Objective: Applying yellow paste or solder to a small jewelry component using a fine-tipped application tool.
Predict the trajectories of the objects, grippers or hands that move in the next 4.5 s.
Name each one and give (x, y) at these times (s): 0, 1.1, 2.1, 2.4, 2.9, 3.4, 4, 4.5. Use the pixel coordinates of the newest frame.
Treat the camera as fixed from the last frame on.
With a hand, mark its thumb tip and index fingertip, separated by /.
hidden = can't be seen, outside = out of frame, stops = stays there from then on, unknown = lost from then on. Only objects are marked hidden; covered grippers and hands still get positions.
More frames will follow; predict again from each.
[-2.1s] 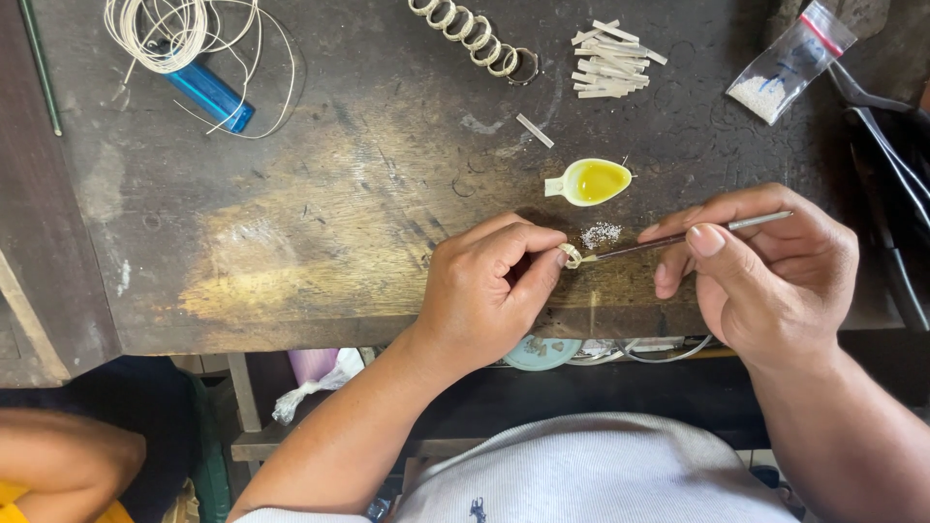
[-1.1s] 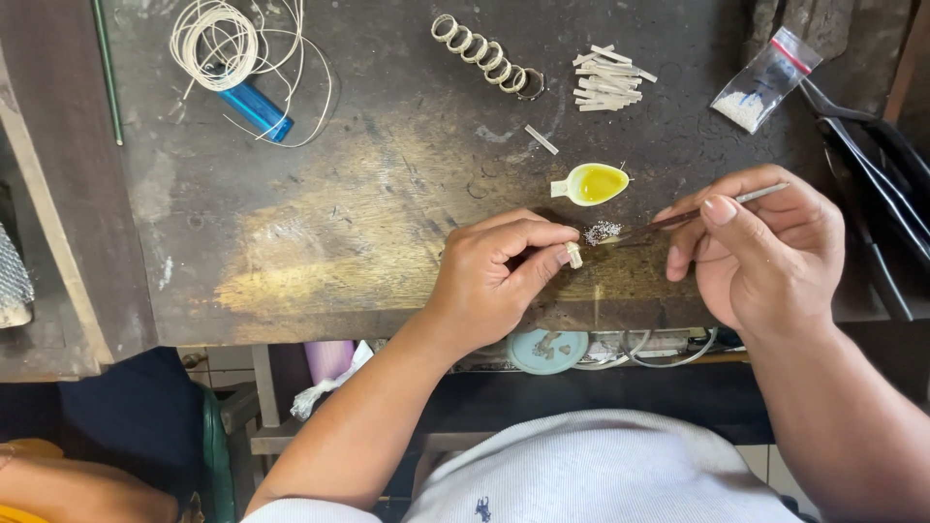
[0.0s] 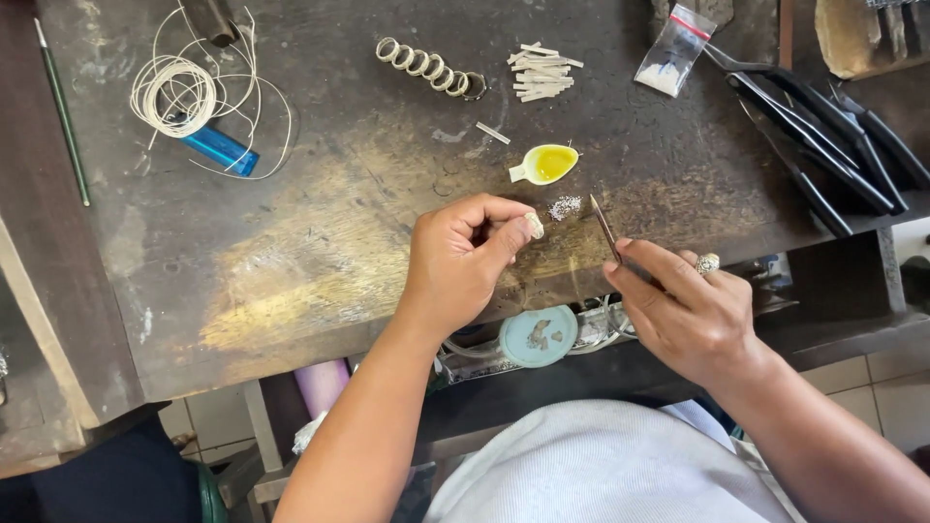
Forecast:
small silver ring: (533, 225) (529, 223) (530, 223) (539, 222) (528, 220) (568, 237) (589, 240) (603, 226)
fine brush with brown and silver handle: (616, 253) (628, 220) (620, 236) (662, 212) (693, 206) (643, 239) (660, 222) (677, 216)
left hand: (530, 224)/(535, 223) (526, 220)/(530, 216) (524, 221)/(530, 216) (535, 221)/(533, 218) (526, 241)/(518, 225) (568, 258)/(561, 238) (565, 242)/(573, 222) (550, 227)/(545, 192)
right hand: (623, 268)/(613, 269) (600, 250)/(626, 259) (609, 230)/(621, 237) (642, 188)/(627, 186) (629, 226)/(602, 214) (584, 258)/(562, 252) (588, 233)/(582, 243) (604, 217)/(593, 219)

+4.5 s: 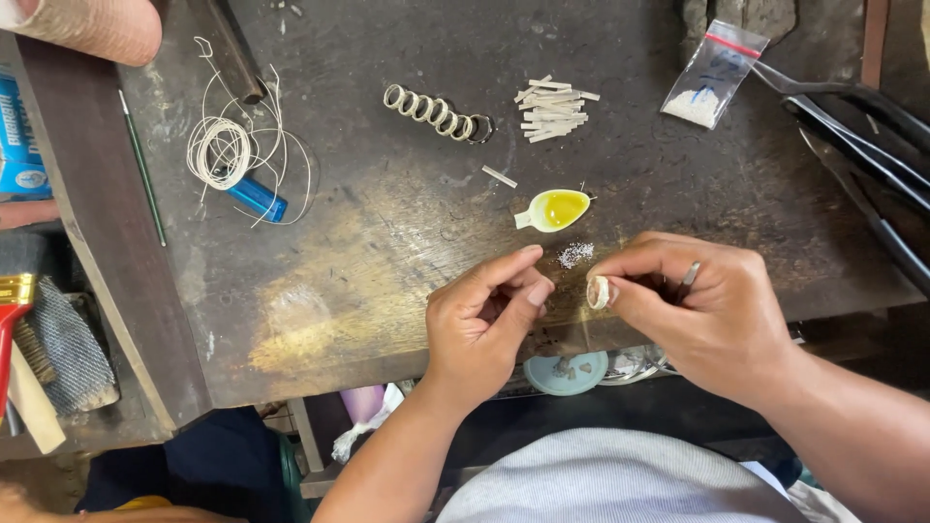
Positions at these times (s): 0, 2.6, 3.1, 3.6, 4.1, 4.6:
small silver ring: (597, 292) (605, 308) (573, 326) (562, 333) (521, 292) (512, 282)
fine brush with brown and silver handle: (682, 288) (686, 313) (648, 331) (630, 340) (697, 286) (671, 201)
left hand: (541, 289)/(537, 252) outside (551, 322)/(556, 286) (557, 333)/(555, 295) (515, 287)/(510, 272) (506, 274)/(507, 266)
right hand: (598, 283)/(588, 282) (607, 292)/(604, 289) (581, 307)/(567, 306) (572, 319)/(558, 312) (718, 277)/(653, 226) (647, 217)/(634, 198)

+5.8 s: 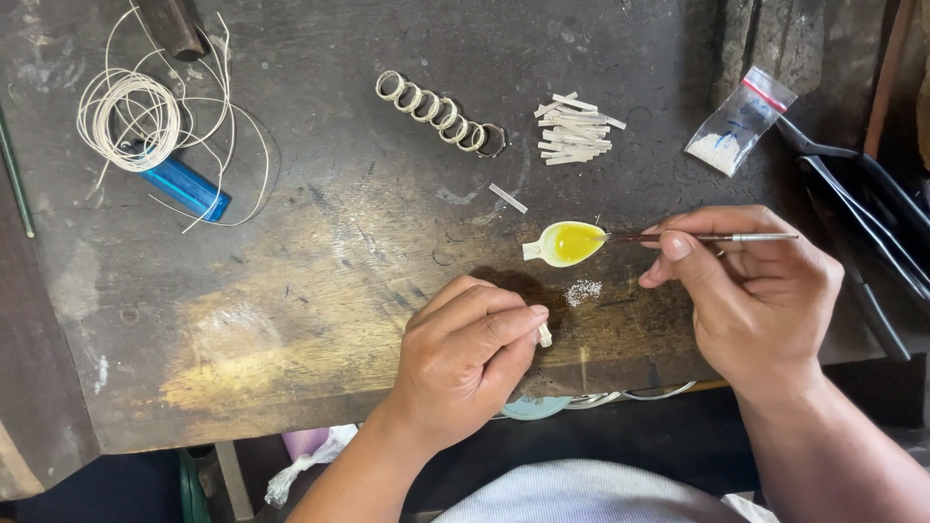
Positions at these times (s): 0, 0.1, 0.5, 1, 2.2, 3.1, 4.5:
fine brush with brown and silver handle: (697, 237) (701, 236) (705, 268) (641, 309) (681, 287) (686, 252) (645, 310)
right hand: (662, 234)/(668, 230) (666, 233)/(675, 230) (687, 271)/(685, 276) (629, 316)/(627, 316) (659, 290)/(659, 324) (654, 242)/(657, 235) (632, 311)/(634, 337)

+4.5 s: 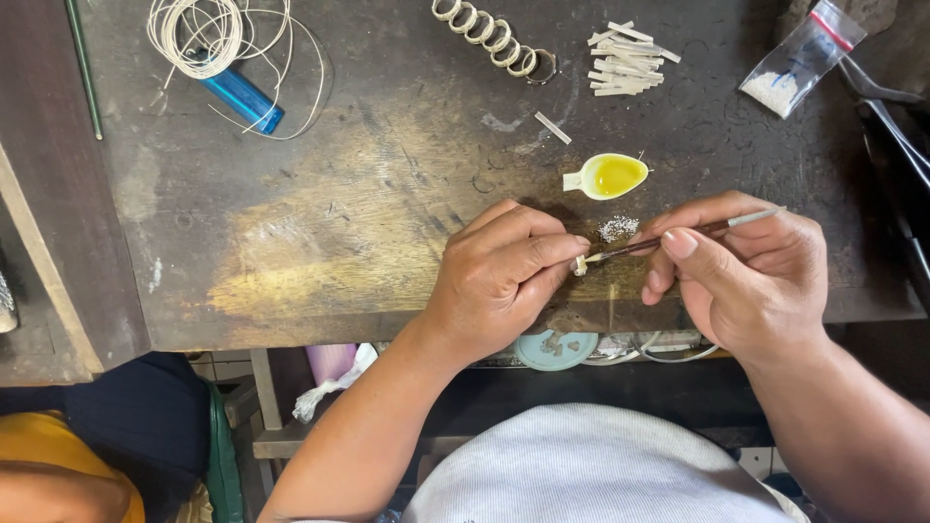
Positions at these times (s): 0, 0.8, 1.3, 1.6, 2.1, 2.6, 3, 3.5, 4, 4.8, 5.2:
small silver ring: (578, 264) (591, 249) (593, 246) (592, 246) (593, 247) (586, 254) (583, 264) (588, 258) (585, 265) stops
fine brush with brown and silver handle: (683, 235) (755, 184) (743, 188) (739, 190) (743, 186) (756, 183) (742, 201) (754, 190) (686, 230) stops
right hand: (669, 236)/(668, 263) (733, 180)/(739, 176) (725, 179)/(727, 184) (720, 182)/(725, 186) (731, 178)/(727, 184) (744, 173)/(740, 171) (737, 192)/(735, 201) (761, 174)/(750, 192) (696, 221)/(686, 228) (684, 230)/(676, 226) (686, 234)/(678, 227)

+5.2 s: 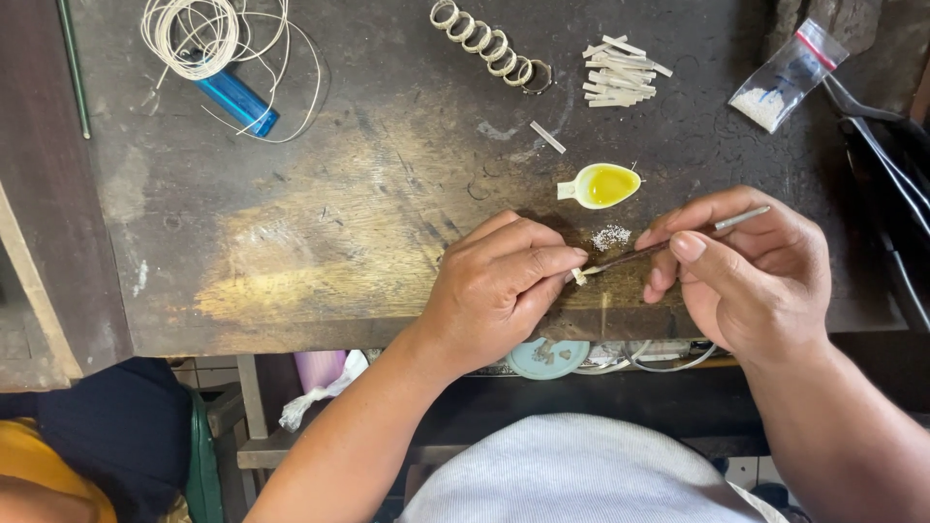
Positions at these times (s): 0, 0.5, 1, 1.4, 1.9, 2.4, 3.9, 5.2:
small silver ring: (578, 275) (589, 262) stops
fine brush with brown and silver handle: (676, 241) (706, 234) (699, 243) (700, 241) (700, 242) (701, 240) (700, 244) (726, 206)
left hand: (568, 260)/(583, 257) (583, 268)/(581, 259) (601, 282)/(592, 283) (602, 280)/(589, 283) (602, 279)/(591, 285) (603, 279)/(591, 282) (601, 278)/(589, 283) (600, 276)/(592, 272)
right hand: (676, 242)/(668, 235) (716, 226)/(706, 229) (704, 239)/(694, 236) (708, 236)/(697, 236) (709, 237)/(698, 233) (707, 236)/(696, 233) (703, 239)/(694, 238) (709, 189)/(709, 202)

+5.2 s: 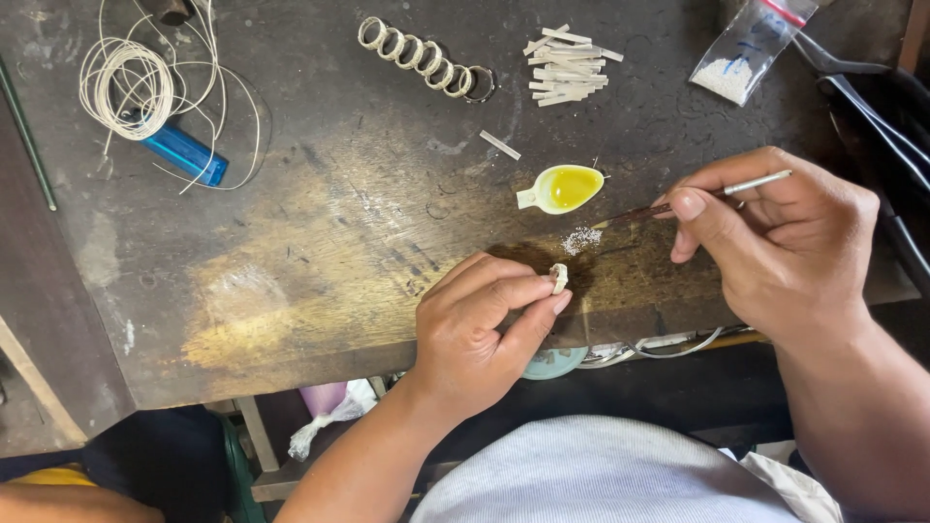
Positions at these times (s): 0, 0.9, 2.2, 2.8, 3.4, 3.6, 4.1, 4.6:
fine brush with brown and silver handle: (692, 200) (658, 246) (663, 242) (695, 218) (677, 224) (677, 227) (700, 201) (682, 178)
left hand: (565, 292)/(554, 290) (554, 290)/(543, 288) (558, 289)/(544, 289) (559, 292)/(548, 291) (554, 296)/(546, 291) (553, 294)/(549, 289) (550, 290)/(548, 288) (548, 283)/(541, 281)
right hand: (671, 185)/(674, 197) (658, 249)/(646, 234) (665, 244)/(656, 233) (699, 205)/(695, 216) (679, 209)/(678, 218) (683, 213)/(684, 222) (695, 189)/(690, 196) (675, 168)/(662, 173)

